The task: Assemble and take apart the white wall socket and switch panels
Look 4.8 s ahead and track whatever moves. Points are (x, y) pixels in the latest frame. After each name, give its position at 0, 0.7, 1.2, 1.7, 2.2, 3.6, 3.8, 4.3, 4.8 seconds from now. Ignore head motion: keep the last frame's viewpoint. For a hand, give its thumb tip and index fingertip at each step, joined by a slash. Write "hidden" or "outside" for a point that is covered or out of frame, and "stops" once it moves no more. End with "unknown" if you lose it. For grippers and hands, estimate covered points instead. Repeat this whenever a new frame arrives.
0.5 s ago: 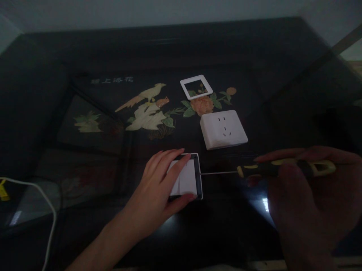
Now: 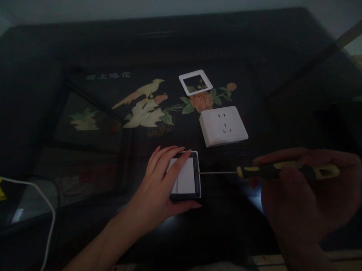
switch box with dark inner plate: (184, 175) (180, 171) (182, 174) (180, 171) (179, 173) stops
yellow and black screwdriver: (270, 172) (258, 170) (232, 164) (261, 169) (268, 183) (271, 168) (276, 171) (273, 169) (267, 174)
white switch rocker cover: (187, 178) (179, 168) (181, 173) (181, 171) (179, 173) (169, 155) (150, 128) (149, 121) (149, 123)
white switch rocker cover: (174, 185) (167, 165) (168, 168) (167, 184) (165, 187) (166, 184) stops
left hand: (197, 198)/(191, 154) (193, 189)/(193, 159) (196, 194)/(192, 161) (194, 189)/(185, 148) (197, 195)/(185, 150) (172, 161)/(177, 141) (157, 135)/(158, 120) (162, 100)/(160, 89) unknown
right hand: (273, 167)/(311, 168) (274, 163)/(300, 163) (243, 156)/(250, 156) (274, 163)/(304, 163) (271, 184)/(321, 185) (312, 155)/(306, 155) (317, 160)/(310, 158) (315, 164)/(306, 157) (301, 165)/(292, 158)

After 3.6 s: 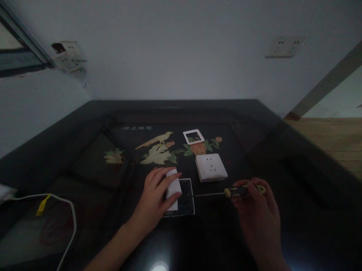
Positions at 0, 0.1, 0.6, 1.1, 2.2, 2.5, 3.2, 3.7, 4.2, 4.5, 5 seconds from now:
yellow and black screwdriver: (234, 192) (235, 193) (233, 191) (229, 193) (218, 189) (180, 207) (124, 181) (138, 182) (140, 179) stops
white square switch frame: (193, 136) (193, 136) (193, 136) hidden (143, 154) stops
white switch rocker cover: (174, 183) (163, 164) (162, 159) stops
white switch rocker cover: (172, 205) (172, 205) (172, 205) (172, 205) (172, 205) (172, 205) (171, 197) (181, 199) stops
left hand: (175, 188)/(180, 174) (167, 169)/(169, 159) (172, 146)/(172, 139) unknown
right hand: (246, 182)/(251, 184) (247, 184)/(251, 185) (245, 185)/(250, 185) (238, 185)/(243, 186) (222, 193)/(235, 180) (175, 208)/(180, 184) (171, 218)/(167, 184) (179, 220)/(179, 184) (179, 219)/(180, 185) stops

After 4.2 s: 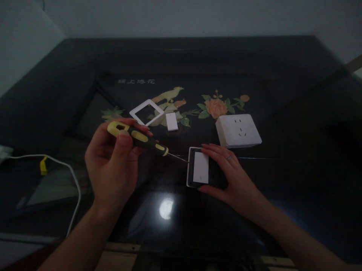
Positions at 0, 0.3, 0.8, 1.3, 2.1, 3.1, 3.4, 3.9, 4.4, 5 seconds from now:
yellow and black screwdriver: (147, 143) (149, 142) (149, 146) (148, 156) (151, 160) (163, 168) (163, 166) (153, 147) (155, 155) (177, 151)
white switch rocker cover: (201, 167) (201, 167) (201, 168) (201, 168) (201, 168) (201, 171) (199, 175) (235, 158) (161, 132) (163, 134)
left hand: (129, 130)/(134, 123) (133, 130)/(137, 124) (148, 139)/(141, 132) (148, 152)/(140, 153) (151, 164)/(141, 158) (162, 169)/(162, 167) (162, 167)/(161, 166) (152, 150)/(155, 147) (154, 157)/(157, 155) (170, 162)/(176, 144)
right hand: (197, 187)/(199, 152) (197, 187)/(200, 152) (197, 186)/(201, 152) (198, 185)/(201, 152) (197, 183)/(199, 152) (199, 182)/(197, 153) (201, 183)/(192, 160) (232, 159)/(215, 148) (162, 136)/(155, 134) (236, 166)/(217, 162)

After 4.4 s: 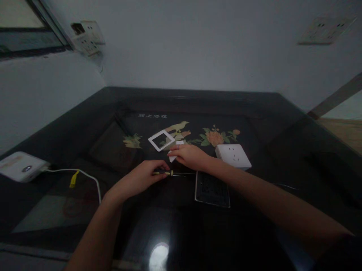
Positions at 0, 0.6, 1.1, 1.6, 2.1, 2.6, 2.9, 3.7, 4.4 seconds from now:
switch box with dark inner plate: (213, 189) (213, 189) (213, 189) (214, 186) (212, 187) (211, 187) (205, 178) stops
yellow and black screwdriver: (169, 173) (189, 168) (222, 194) (247, 183) (273, 172) (260, 177) (234, 149) (235, 143) (234, 144)
left hand: (168, 175)/(169, 173) (184, 176)/(188, 163) (216, 238)/(220, 182) (199, 188)/(204, 172) (204, 205)/(208, 173) (206, 206)/(207, 173) (201, 194)/(200, 166) stops
right hand: (174, 158)/(168, 157) (230, 178)/(218, 175) (225, 218)/(208, 212) unknown

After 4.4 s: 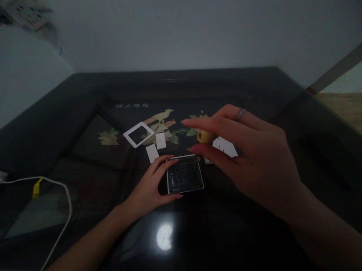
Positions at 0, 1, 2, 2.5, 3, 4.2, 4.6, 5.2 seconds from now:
yellow and black screwdriver: (204, 141) (201, 138) (199, 138) (200, 139) (194, 146) (198, 140) (199, 137) (200, 141)
right hand: (196, 140)/(186, 126) (204, 138)/(182, 123) (204, 140)/(176, 123) (198, 142)/(180, 120) (193, 148)/(177, 129) (200, 146)/(179, 123) (197, 144)/(178, 120) (196, 148)/(177, 127)

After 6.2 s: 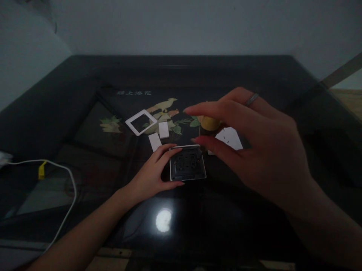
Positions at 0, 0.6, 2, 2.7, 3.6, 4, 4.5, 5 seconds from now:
right hand: (205, 133)/(189, 111) (209, 136)/(188, 114) (200, 136)/(191, 117) (206, 139)/(190, 116) (210, 138)/(189, 115) (212, 133)/(194, 103) (211, 134)/(190, 102) (211, 134)/(187, 106)

